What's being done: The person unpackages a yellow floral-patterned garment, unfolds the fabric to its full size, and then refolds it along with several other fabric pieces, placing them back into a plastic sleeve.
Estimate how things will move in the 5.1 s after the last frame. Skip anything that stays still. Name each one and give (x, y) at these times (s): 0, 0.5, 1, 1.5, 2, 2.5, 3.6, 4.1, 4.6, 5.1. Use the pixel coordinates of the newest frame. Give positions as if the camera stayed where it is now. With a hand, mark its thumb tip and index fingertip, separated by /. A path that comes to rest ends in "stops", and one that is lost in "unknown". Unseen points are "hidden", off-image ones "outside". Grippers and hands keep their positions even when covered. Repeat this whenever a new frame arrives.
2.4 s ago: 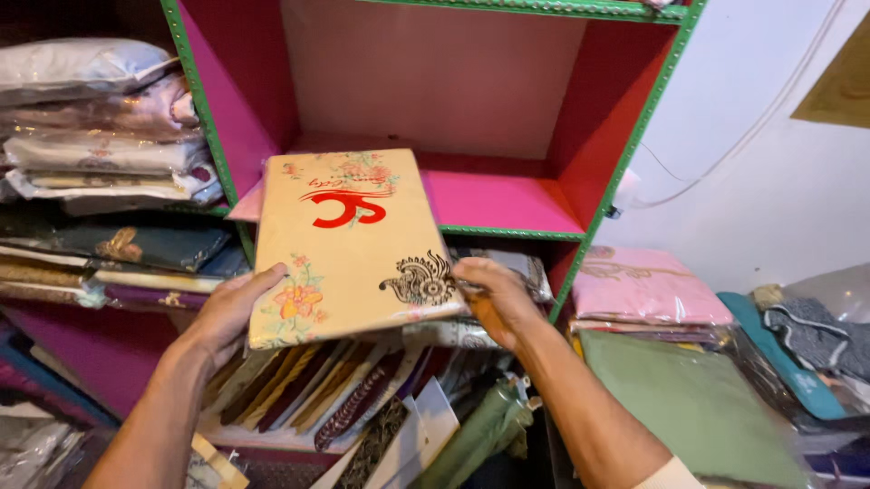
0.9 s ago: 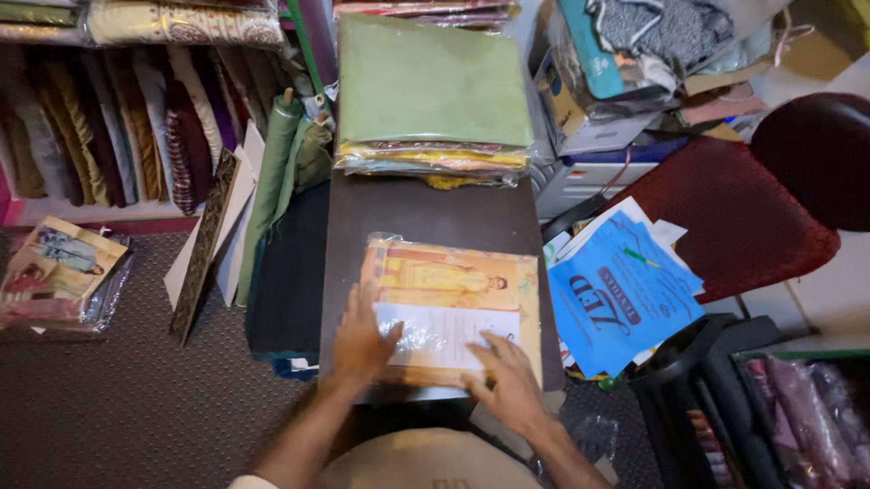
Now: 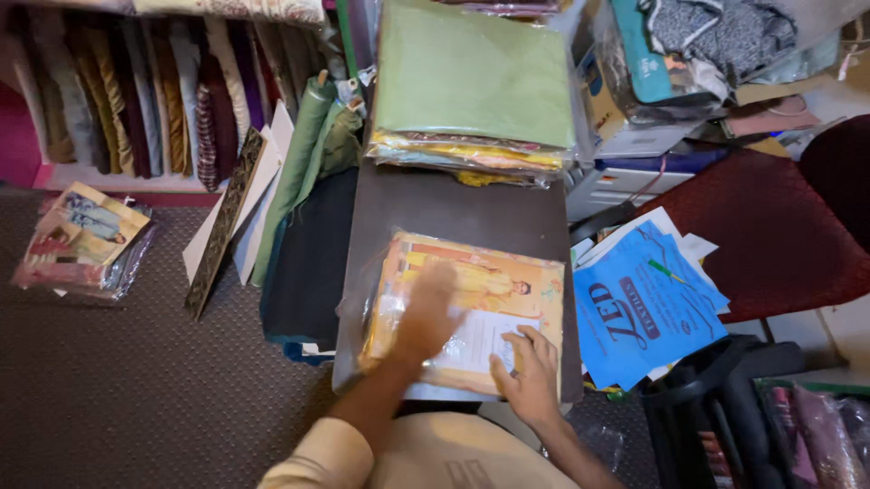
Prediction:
clear plastic sleeve: (455, 312) (453, 309) (453, 313) (449, 318) (449, 323) (454, 312) (443, 292) (321, 276) stops
printed card with model photo: (465, 310) (462, 308) (458, 310) (465, 312) (466, 318) (399, 304) (426, 285) (428, 281) (521, 250) (607, 299)
cream embroidered and floral print fabric: (465, 315) (467, 314) (465, 316) (467, 318) (466, 324) (398, 304) (424, 285) stops
left hand: (466, 309)/(453, 270) (380, 301)/(368, 272) (371, 309)/(371, 307) (390, 309)/(376, 295) (414, 322)/(407, 309) (341, 302)/(322, 272) (366, 305)/(333, 269) (372, 307)/(329, 273) (353, 302)/(328, 285) (333, 317)/(320, 309)
right hand: (495, 359)/(504, 338) (505, 344)/(510, 329) (545, 332)/(562, 320) (550, 326)/(560, 320) (556, 324)/(561, 319) (579, 307)/(577, 299) (525, 288)/(537, 282) (480, 319)/(515, 282) (566, 295)/(579, 288) (617, 359)/(623, 358)

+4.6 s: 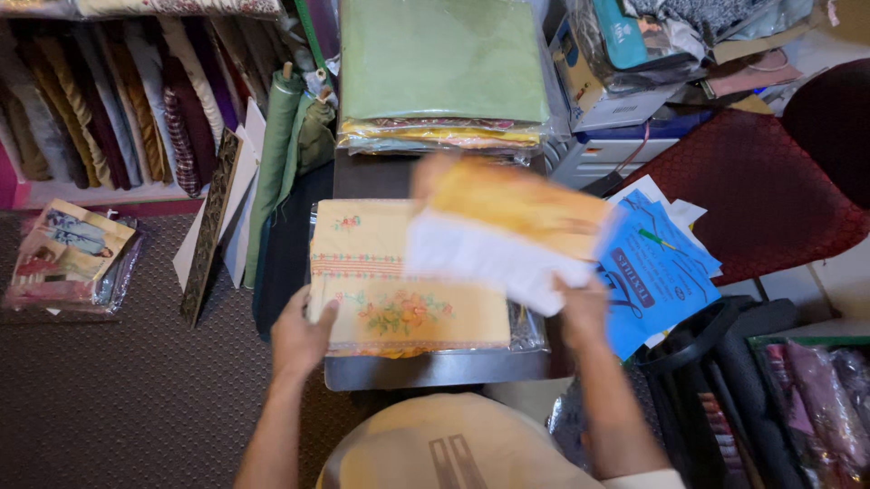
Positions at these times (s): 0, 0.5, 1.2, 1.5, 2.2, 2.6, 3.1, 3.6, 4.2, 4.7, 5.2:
printed card with model photo: (506, 234) (597, 275) (515, 340) (516, 358) stops
cream embroidered and floral print fabric: (408, 283) (405, 279) (412, 274) (430, 267) (446, 281) (439, 278) (439, 274) (386, 281) (400, 220) stops
yellow floral scarf with brown border: hidden hidden hidden hidden hidden hidden (434, 301) (434, 301) (402, 278) (623, 218) (587, 230)
left hand: (338, 302)/(312, 286) (321, 318)/(307, 311) (362, 298)/(357, 293) (490, 328)/(478, 303) (432, 351)/(419, 301) (459, 297)/(457, 303) (432, 258)/(395, 250) (162, 280)/(129, 268) (384, 316)/(375, 289) (354, 308)/(345, 287) (377, 297)/(376, 282)
right hand: (553, 275)/(566, 267) (611, 334)/(617, 332) (493, 321)/(516, 278) (497, 297)/(519, 253) (606, 321)/(615, 333) (515, 307)/(529, 287) (510, 310)/(517, 293) (442, 307)/(454, 284) (463, 292)/(457, 275) (677, 236)/(626, 203) (523, 299)/(488, 245)

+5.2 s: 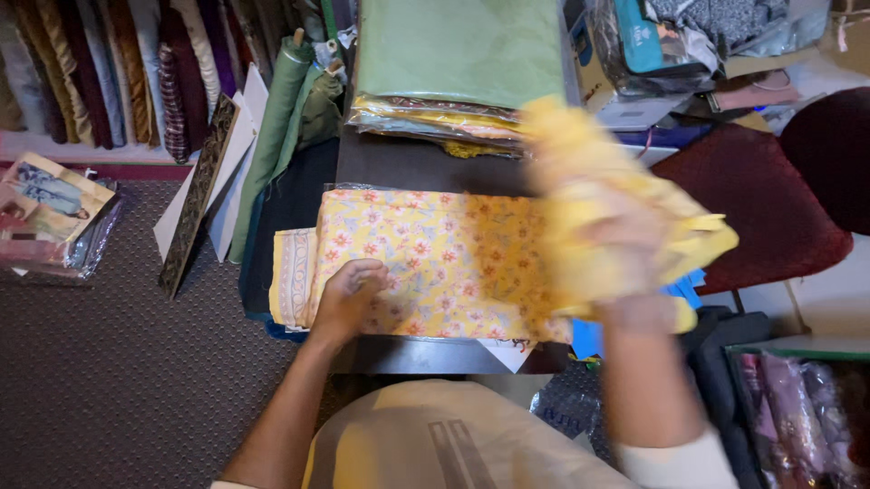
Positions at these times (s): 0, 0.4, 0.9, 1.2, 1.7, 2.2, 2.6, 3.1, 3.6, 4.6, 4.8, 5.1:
yellow floral scarf with brown border: (612, 224) (446, 280) (441, 277) (445, 277) (448, 278) (454, 271) (443, 277) (416, 276) (423, 277) (418, 301) (424, 299) (392, 299)
left hand: (382, 278)/(381, 263) (310, 272)/(297, 268) (447, 323)/(442, 305) (440, 341)/(441, 309) (430, 322)/(426, 294) (471, 279)/(458, 270) (367, 264)/(361, 250) (246, 268)/(195, 258) (376, 254)/(363, 216) (366, 308)/(369, 282) (321, 325)/(323, 298) (244, 283)/(247, 276)
right hand: (542, 289)/(506, 233) (449, 340)/(448, 312) (558, 308)/(578, 316) (562, 311)/(588, 320) (568, 301)/(576, 303) (448, 364)/(451, 346) (543, 285)/(571, 271) (528, 253)/(564, 229) (465, 245)/(465, 207) (482, 276)/(477, 270) (527, 276)/(520, 268) (559, 239)/(558, 232)

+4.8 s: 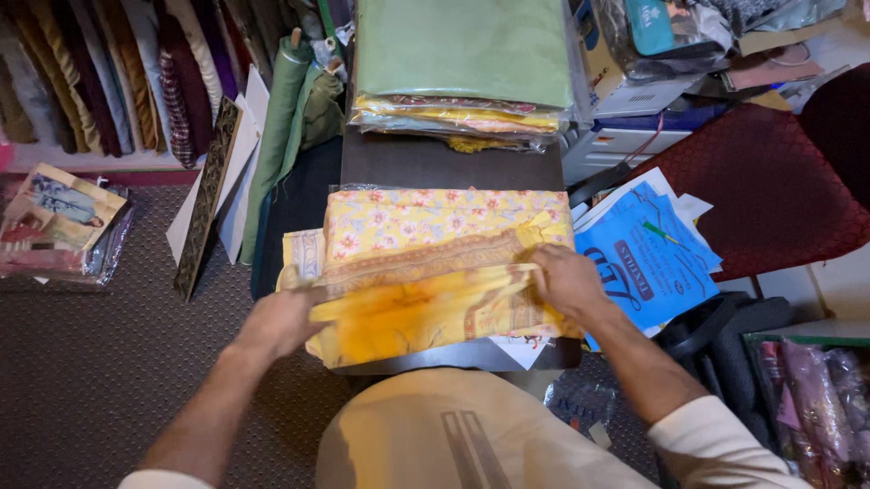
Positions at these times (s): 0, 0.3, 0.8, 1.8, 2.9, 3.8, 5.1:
yellow floral scarf with brown border: (432, 299) (400, 298) (479, 89) (452, 292) (447, 139) (436, 319) (444, 313)
left hand: (330, 329)/(331, 302) (253, 289)/(256, 281) outside (292, 364)/(298, 373) outside (308, 412)/(307, 398) (398, 252)/(400, 243)
right hand: (535, 272)/(529, 264) (568, 234)/(566, 226) outside/(855, 2) (635, 314)/(632, 325) outside (578, 389)/(580, 369) (512, 307)/(508, 284)

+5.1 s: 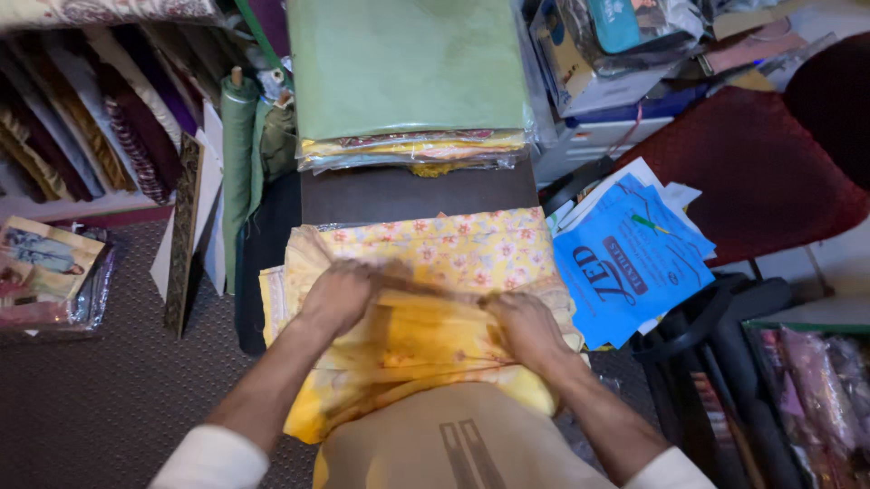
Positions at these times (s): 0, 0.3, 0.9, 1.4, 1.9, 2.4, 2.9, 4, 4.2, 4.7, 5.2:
yellow floral scarf with brown border: (428, 340) (423, 346) (434, 340) (433, 328) (413, 254) (407, 228) (417, 240) (417, 271) (416, 255) (412, 255) (414, 243)
left hand: (369, 291)/(371, 280) (345, 340)/(357, 324) (413, 320)/(404, 287) (337, 275)/(334, 255) (207, 140)/(210, 152) (237, 98)/(226, 61) (390, 318)/(395, 299) (349, 262)/(334, 225) (410, 360)/(401, 335) (442, 395)/(437, 358) (371, 330)/(379, 309)
right hand: (492, 336)/(486, 313) (495, 361)/(493, 354) (489, 293)/(499, 292) (554, 273)/(572, 255) (625, 88)/(623, 82) (564, 51)/(586, 25) (498, 330)/(501, 323) (521, 245)/(527, 213) (483, 354)/(477, 326) (521, 333)/(511, 321) (544, 285)/(539, 293)

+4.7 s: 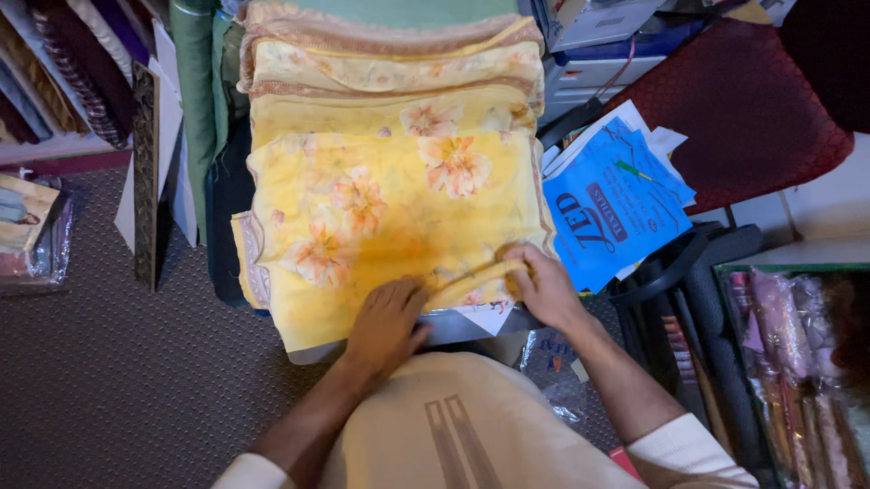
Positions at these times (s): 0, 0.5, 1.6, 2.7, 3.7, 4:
yellow floral scarf with brown border: (397, 190) (399, 177) (417, 312) (400, 340) (411, 229) (416, 222)
left hand: (428, 332)/(424, 296) (355, 267)/(363, 247) (315, 484)/(310, 476) (217, 346)/(237, 325) (279, 169)/(281, 166) (316, 164)/(305, 149)
right hand: (509, 270)/(499, 257) (533, 220)/(529, 228) (586, 477)/(598, 463) (572, 291)/(573, 282) (495, 135)/(495, 124) (467, 143)/(474, 114)

